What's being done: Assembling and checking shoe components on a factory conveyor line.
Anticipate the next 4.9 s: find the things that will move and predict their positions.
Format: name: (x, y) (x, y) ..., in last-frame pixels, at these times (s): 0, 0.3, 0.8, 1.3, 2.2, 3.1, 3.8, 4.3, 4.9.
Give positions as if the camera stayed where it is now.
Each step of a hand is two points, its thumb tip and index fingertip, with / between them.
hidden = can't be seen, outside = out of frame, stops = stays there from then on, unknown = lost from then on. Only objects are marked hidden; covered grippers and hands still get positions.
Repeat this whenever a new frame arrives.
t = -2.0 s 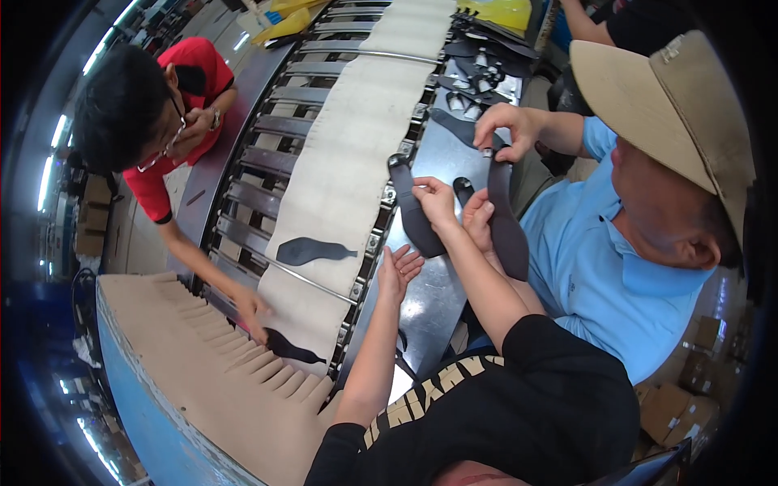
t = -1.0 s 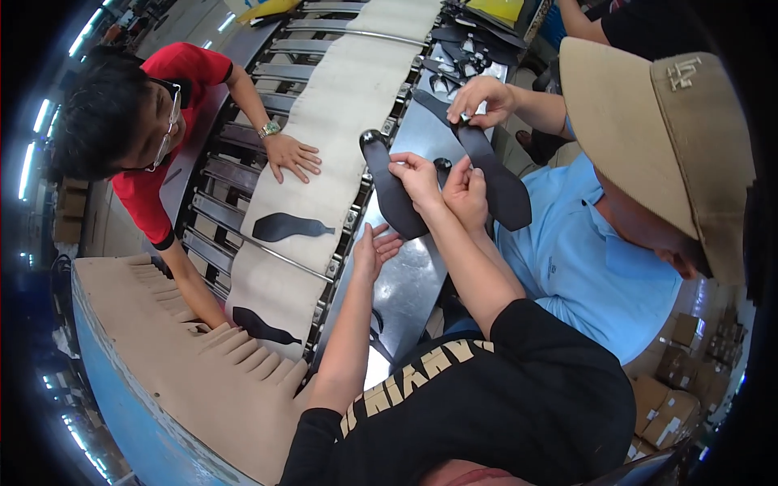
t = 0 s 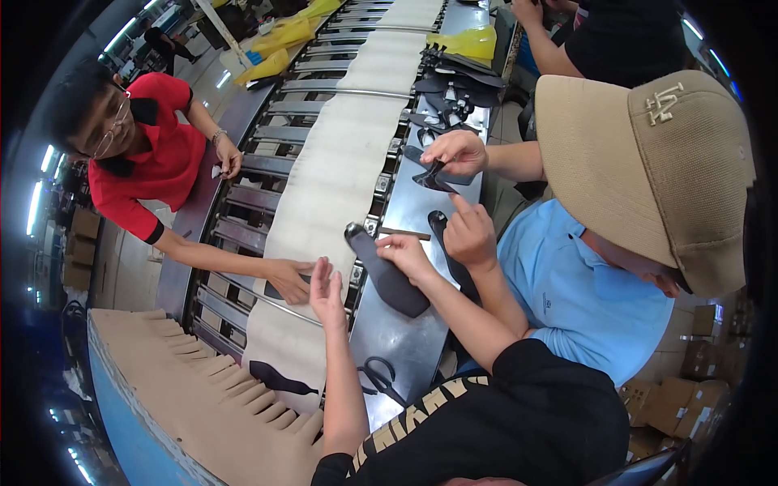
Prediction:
black heeled shoe sole: (388, 276) (376, 293) (373, 307) (356, 325) (423, 275) (440, 280) (367, 307) (354, 326) (355, 318)
black heeled shoe sole: hidden hidden hidden hidden hidden hidden (388, 244) (388, 320) (386, 316)
left hand: (338, 275)/(321, 259) (338, 275)/(324, 258) (326, 281)/(319, 267) (301, 289)/(304, 284) (408, 268)/(399, 256) (423, 275)/(413, 262) (322, 279)/(322, 264) (318, 292)/(336, 281) (343, 285)/(346, 284)
right hand: (377, 251)/(374, 246) (363, 269)/(360, 264) (358, 288)/(353, 284) (338, 304)/(333, 301) (442, 65)/(450, 62) (450, 61)/(450, 55) (355, 197)/(351, 175) (358, 284)/(350, 254) (359, 281)/(353, 254)

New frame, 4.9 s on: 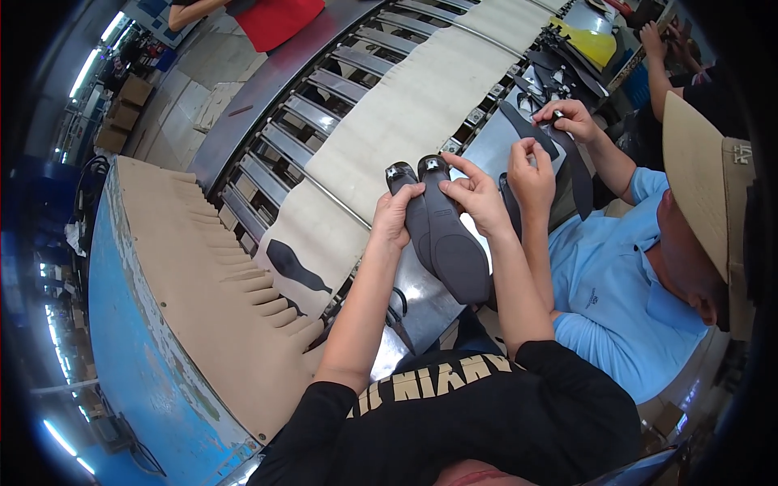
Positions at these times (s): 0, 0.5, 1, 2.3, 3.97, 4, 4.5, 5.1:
black heeled shoe sole: (417, 225) (453, 183) (477, 197) (445, 181) (395, 210) (393, 211) (399, 227) (368, 228)
black heeled shoe sole: (451, 233) (467, 221) (454, 221) (442, 223) (423, 222) (421, 224) (422, 228) (392, 227)
left hand: (420, 186)/(421, 188) (448, 163)/(455, 158) (452, 161)/(465, 161) (435, 167)/(451, 165) (380, 188)/(402, 182) (378, 187)/(401, 181) (403, 205)/(408, 193) (365, 200)/(376, 189)
right hand: (442, 186)/(442, 160) (457, 208)/(462, 172) (445, 192)/(463, 159) (431, 191)/(444, 163) (417, 181)/(416, 184) (417, 182)/(416, 185) (418, 185)/(420, 189) (427, 124)/(459, 93)

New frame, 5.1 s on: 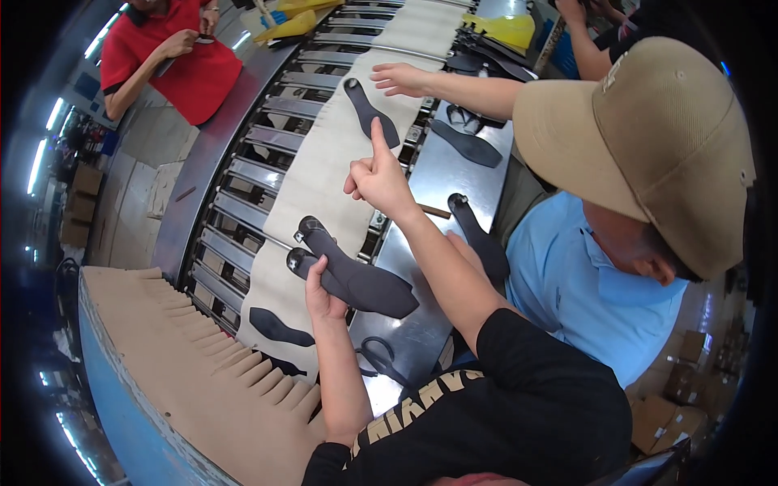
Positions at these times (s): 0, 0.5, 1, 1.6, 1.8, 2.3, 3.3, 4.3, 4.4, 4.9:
black heeled shoe sole: (333, 282) (322, 294) (323, 294) (354, 300) (359, 302) (346, 311) (335, 313) (328, 320) (331, 322) (399, 318)
black heeled shoe sole: (356, 275) (320, 299) (322, 299) (327, 304) (325, 305) (323, 323) (311, 327) (308, 332) (313, 333) (404, 328)
black heeled shoe sole: (479, 239) (479, 239) (479, 239) (479, 239) (479, 239) (479, 239) (479, 239) (479, 239) (479, 239) (410, 210)
left hand: (322, 256)/(331, 242) (284, 281)/(302, 262) (288, 285)/(306, 265) (286, 288)/(301, 267) (284, 288)/(295, 264) (280, 297)/(290, 274) (274, 304)/(281, 279) (286, 302)/(290, 291) (295, 299)/(297, 288) (399, 281)/(400, 279)
right hand: (359, 167)/(384, 124) (329, 187)/(349, 142) (329, 180)/(350, 139) (343, 207)/(339, 184) (372, 223)/(368, 213) (368, 237)/(365, 232) (365, 241)/(363, 235) (473, 138)/(487, 119) (463, 137)/(485, 112) (395, 235)/(389, 181)

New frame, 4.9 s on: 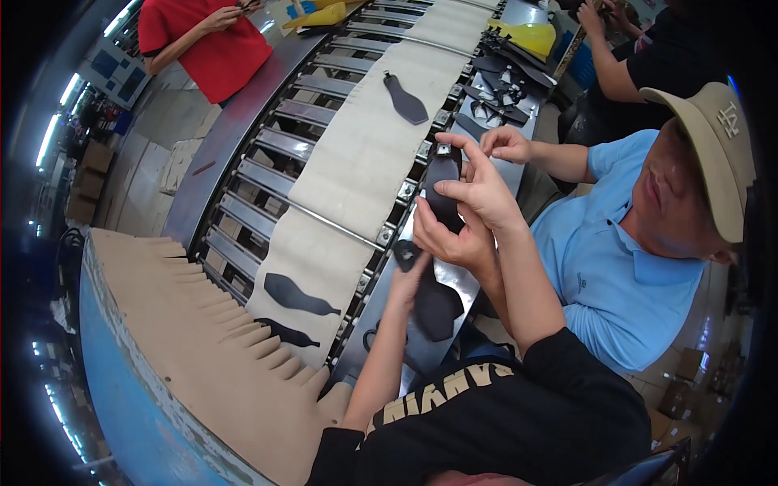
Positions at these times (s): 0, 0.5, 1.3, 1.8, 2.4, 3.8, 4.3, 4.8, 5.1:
black heeled shoe sole: (428, 286) (424, 322) stops
black heeled shoe sole: (432, 298) (435, 325) stops
black heeled shoe sole: (442, 185) (413, 231) (420, 258) (431, 264) (427, 267) (434, 267) (431, 266) (424, 273) (420, 273)
left hand: (427, 253)/(426, 254) (348, 230)/(349, 208) (368, 254)/(365, 236) (361, 246)/(367, 239) (368, 252)/(376, 262) (365, 253)/(379, 264) (375, 263)/(379, 260) stops
right hand: (441, 190)/(438, 142) (399, 234)/(376, 181) (400, 267)/(395, 242) (397, 268)/(399, 253) (387, 280)/(389, 277) (388, 270)/(393, 268) (387, 267)/(396, 261) (379, 273)/(391, 265) (389, 266)/(392, 259)

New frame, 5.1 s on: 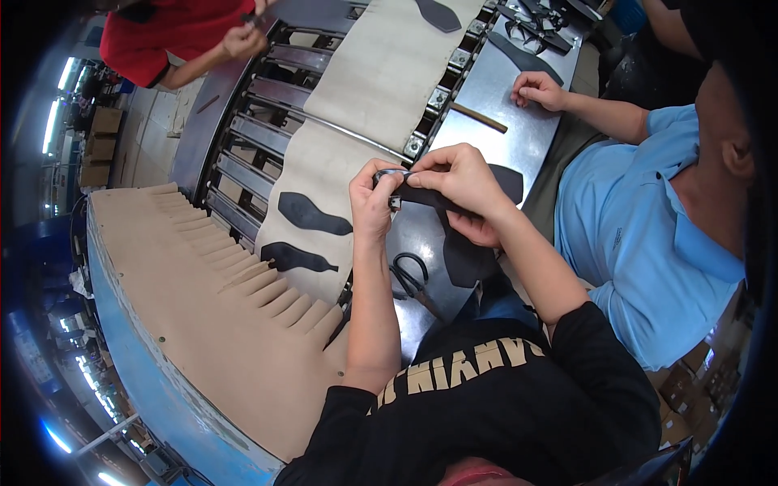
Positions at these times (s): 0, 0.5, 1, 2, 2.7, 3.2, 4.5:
black heeled shoe sole: (455, 190) (482, 143) (497, 155) (477, 201) (446, 280) (459, 325) (472, 290)
black heeled shoe sole: hidden (441, 56) (441, 56) (441, 56) (441, 56) (441, 56) (589, 151)
left hand: (396, 174)/(400, 173) (432, 134)/(448, 135) (457, 134)/(438, 112) (418, 184)/(418, 174) (360, 188)/(366, 173) (388, 224)/(389, 208) (419, 265)/(411, 248)
right hand: (417, 180)/(421, 172) (466, 105)/(466, 117) (484, 120)/(485, 133) (478, 167)/(477, 124) (404, 236)/(420, 230) (427, 273)/(444, 270) (578, 82)/(591, 81)

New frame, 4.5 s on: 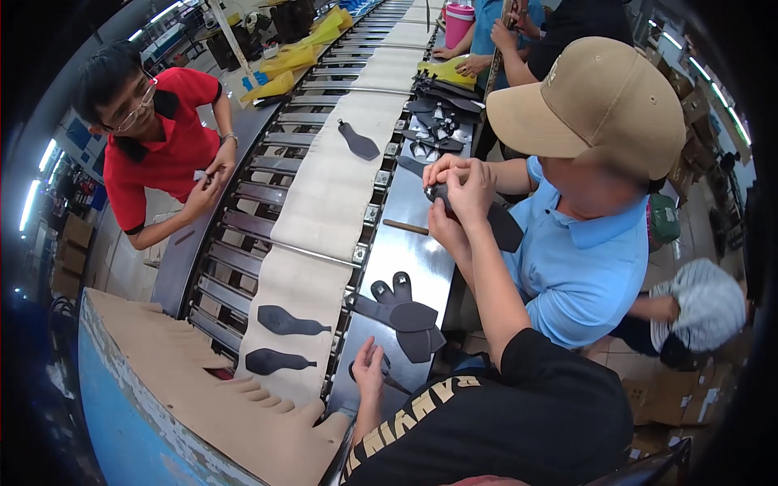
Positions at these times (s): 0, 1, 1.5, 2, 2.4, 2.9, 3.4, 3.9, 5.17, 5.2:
black heeled shoe sole: (481, 214) (423, 255) (427, 284) (344, 246) (431, 90) (434, 76) (439, 76) (456, 78) hidden hidden
left hand: (380, 349)/(372, 339) (393, 270)/(373, 251) (397, 269)/(385, 255) (236, 292)/(244, 265) (246, 299)/(251, 279) (219, 327)/(222, 308) (212, 338)/(214, 319) (208, 347)/(209, 327) stops
right hand: (450, 169)/(460, 164) (420, 245)/(418, 235) (412, 271)/(410, 259) (369, 241)/(360, 236) (428, 81)/(427, 80) (433, 72)/(438, 70) (437, 71)/(441, 68) (453, 79)/(458, 74) (377, 350)/(371, 348) (388, 350)/(383, 349)

